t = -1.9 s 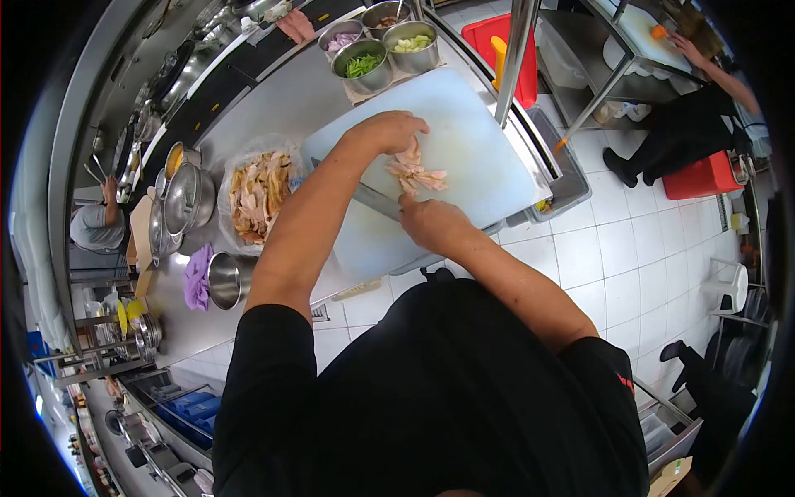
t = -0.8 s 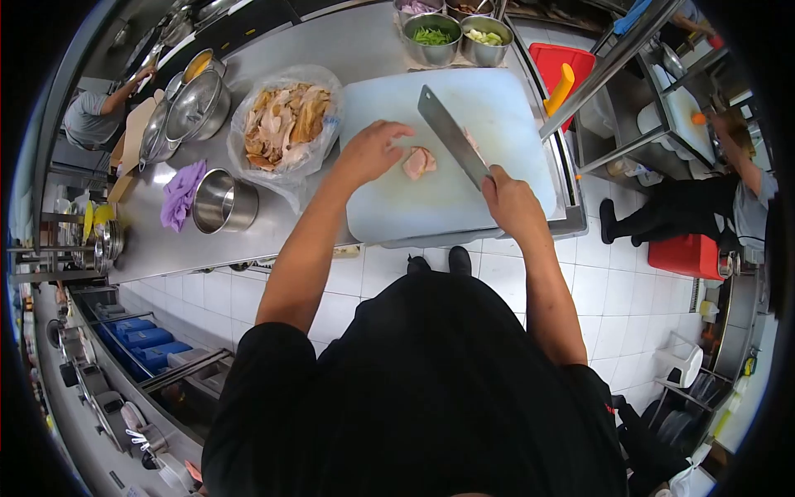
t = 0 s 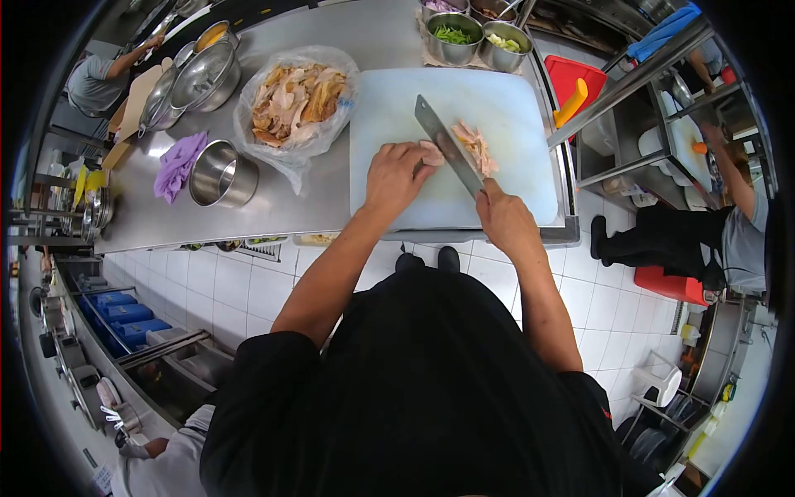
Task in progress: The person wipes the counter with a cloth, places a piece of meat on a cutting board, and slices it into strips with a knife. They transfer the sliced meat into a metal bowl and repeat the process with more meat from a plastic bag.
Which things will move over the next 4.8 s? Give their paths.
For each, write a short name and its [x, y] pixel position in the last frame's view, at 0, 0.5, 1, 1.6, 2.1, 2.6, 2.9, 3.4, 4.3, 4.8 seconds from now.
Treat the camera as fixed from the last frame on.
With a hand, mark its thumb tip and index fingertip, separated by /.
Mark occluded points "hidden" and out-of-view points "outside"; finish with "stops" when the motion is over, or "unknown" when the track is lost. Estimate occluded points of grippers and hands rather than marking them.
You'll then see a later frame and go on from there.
steel cleaver: [450, 148] [418, 121] [407, 114] [419, 133] [406, 125] [409, 124] [413, 117] [455, 177] [536, 190] [479, 158]
left hand: [430, 169]/[427, 155] [427, 164]/[430, 158] [422, 164]/[424, 157] [417, 163]/[420, 157] [414, 166]/[418, 158] [414, 163]/[413, 160] [408, 164]/[413, 156] [454, 164]/[459, 153] [485, 174]/[466, 112] [487, 120]/[471, 97]
right hand: [481, 196]/[489, 195] [460, 158]/[467, 154] [443, 151]/[453, 146] [451, 174]/[463, 170] [438, 169]/[450, 168] [440, 159]/[453, 160] [442, 158]/[455, 147] [468, 203]/[482, 180] [546, 224]/[544, 242] [480, 184]/[488, 197]

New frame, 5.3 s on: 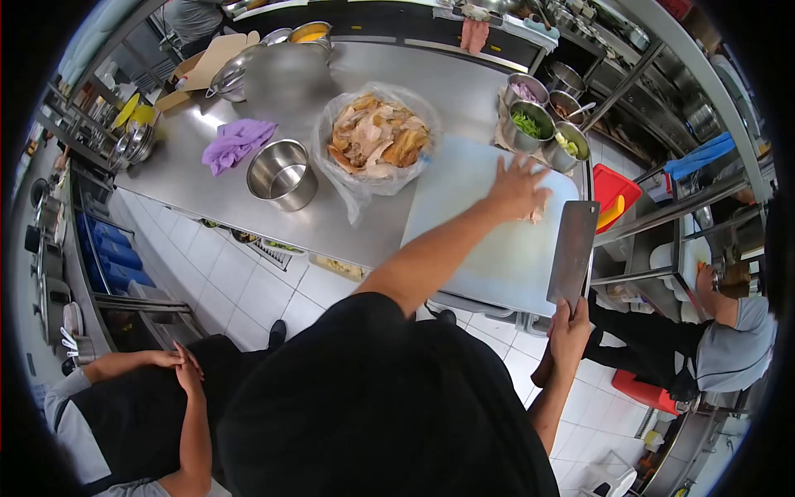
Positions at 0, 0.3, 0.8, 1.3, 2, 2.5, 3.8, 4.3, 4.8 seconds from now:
steel cleaver: [573, 255] [509, 241] [527, 226] [532, 226] [511, 237] [500, 214] [494, 206] [503, 241] [486, 217]
browned chunk of meat: [406, 145] [419, 135] [421, 147] [464, 210] [481, 236] stops
left hand: [548, 194]/[546, 171] [421, 148]/[407, 120] [423, 163]/[424, 136] [449, 194]/[452, 173] [479, 240]/[479, 216] stops
right hand: [561, 301]/[562, 303] [524, 290]/[531, 288] [535, 277]/[541, 271] [538, 275]/[544, 270] [528, 283]/[533, 279] [521, 264]/[527, 262] [518, 256]/[522, 249] [533, 302]/[535, 289] [503, 264]/[509, 258]

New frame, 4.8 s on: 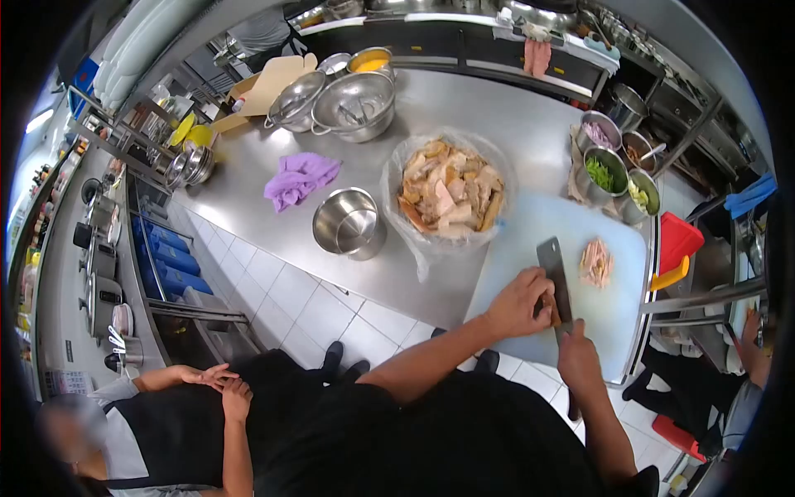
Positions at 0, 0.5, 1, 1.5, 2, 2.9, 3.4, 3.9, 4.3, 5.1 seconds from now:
steel cleaver: [555, 283] [542, 282] [551, 294] [557, 293] [555, 286] [564, 306] [547, 283] [561, 282] [565, 312] [548, 287]
right hand: [565, 334]/[572, 327] [550, 341]/[555, 334] [554, 348]/[564, 335] [557, 348]/[567, 338] [562, 340]/[569, 336] [585, 364]/[592, 361] [558, 337]/[568, 334] [578, 332]/[586, 332] [587, 366]/[594, 365] [561, 344]/[569, 338]

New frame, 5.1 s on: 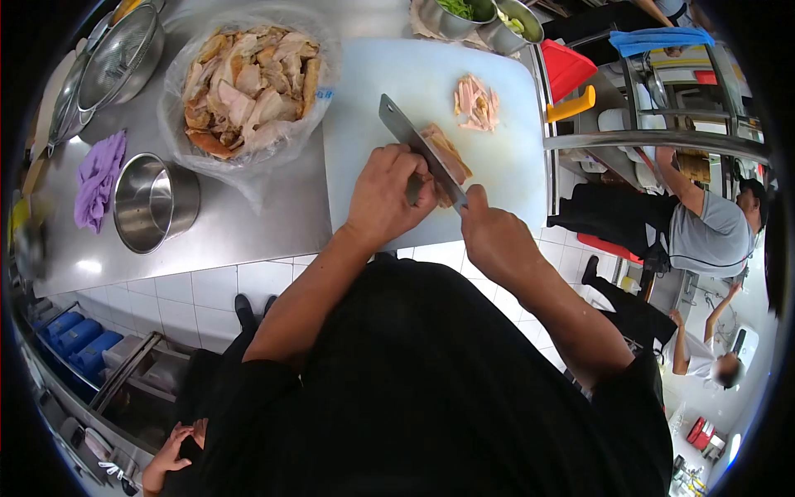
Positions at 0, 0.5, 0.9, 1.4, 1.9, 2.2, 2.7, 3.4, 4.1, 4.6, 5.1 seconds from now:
steel cleaver: [424, 152] [435, 148] [513, 156] [521, 154] [522, 154] [519, 153] [524, 154] [492, 160] [467, 161] [469, 145] [486, 146]
browned chunk of meat: [443, 168] [427, 189] [449, 175] [446, 174] [440, 160] [443, 164] [438, 164] [425, 154] [428, 160] [434, 170] [435, 171]
stack of browned meat slices: hidden hidden hidden hidden hidden hidden hidden hidden [479, 142] [485, 138] [462, 141]
left hand: [424, 184]/[421, 170] [413, 196]/[413, 178] [439, 190]/[469, 152] [436, 188]/[468, 165] [420, 189]/[446, 168] [431, 177]/[462, 159] [426, 181]/[443, 161] [420, 181]/[424, 159] [434, 191]/[427, 157] [425, 184]/[439, 175] [424, 181]/[434, 166]
right hand: [470, 219]/[477, 207] [475, 196]/[482, 189] [525, 212]/[530, 205] [527, 210]/[529, 200] [528, 211]/[530, 200] [531, 209]/[532, 201] [531, 211]/[531, 205] [515, 204]/[518, 199] [496, 214]/[498, 206] [507, 202]/[514, 190] [518, 207]/[521, 190]

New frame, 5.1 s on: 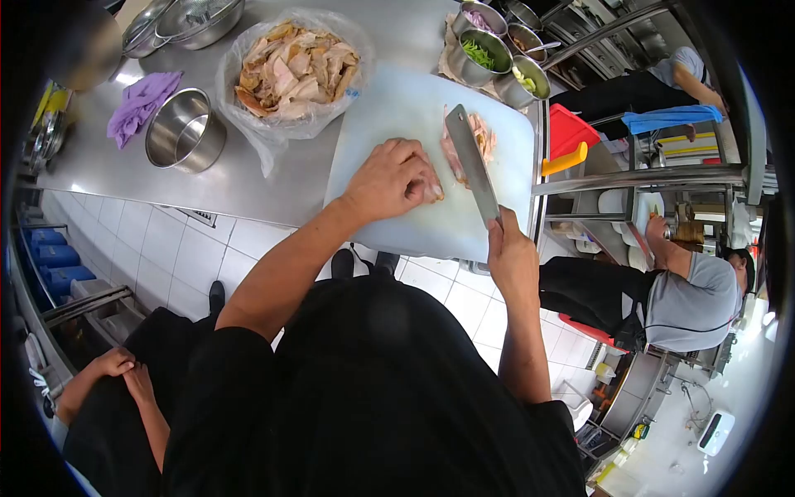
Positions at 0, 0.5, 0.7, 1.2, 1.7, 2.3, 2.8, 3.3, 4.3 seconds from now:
steel cleaver: [473, 165] [510, 170] [511, 185] [440, 154] [433, 152] [426, 139] [425, 143] [428, 153] [416, 148]
left hand: [414, 186]/[425, 174] [471, 121]/[484, 99] [450, 113]/[457, 95] [418, 180]/[422, 163] [416, 175]/[420, 160] [418, 176]/[419, 162] [420, 177]/[419, 166] [413, 179]/[415, 167] [407, 184]/[410, 169]
right hand: [493, 224]/[499, 211] [524, 234]/[528, 223] [520, 249]/[524, 239] [475, 207]/[481, 199] [459, 205]/[471, 194] [455, 189]/[466, 183] [447, 198]/[459, 197] [452, 208]/[465, 202] [436, 205]/[450, 198]

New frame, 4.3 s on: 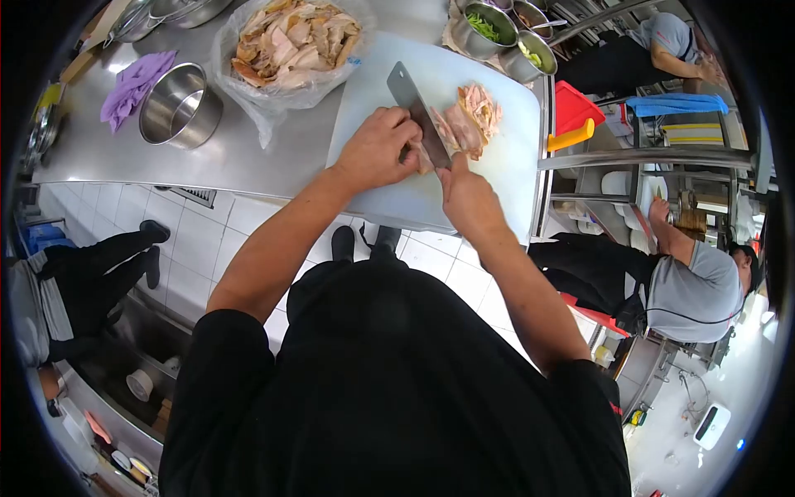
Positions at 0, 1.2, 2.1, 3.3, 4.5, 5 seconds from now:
steel cleaver: [420, 117] [431, 126] [404, 97] [414, 117] [444, 119] [424, 180]
browned chunk of meat: [421, 153] [424, 152] [423, 152] [416, 150] [414, 138] [414, 138]
left hand: [412, 153]/[415, 137] [401, 146]/[412, 134] [405, 149]/[408, 137] [400, 144]/[402, 139] [395, 136]/[396, 128] [464, 134]/[473, 132]
right hand: [442, 175]/[456, 168] [466, 172]/[477, 166] [434, 146]/[448, 136] [440, 160]/[453, 148] [464, 180]/[471, 182] [448, 218]/[451, 213]

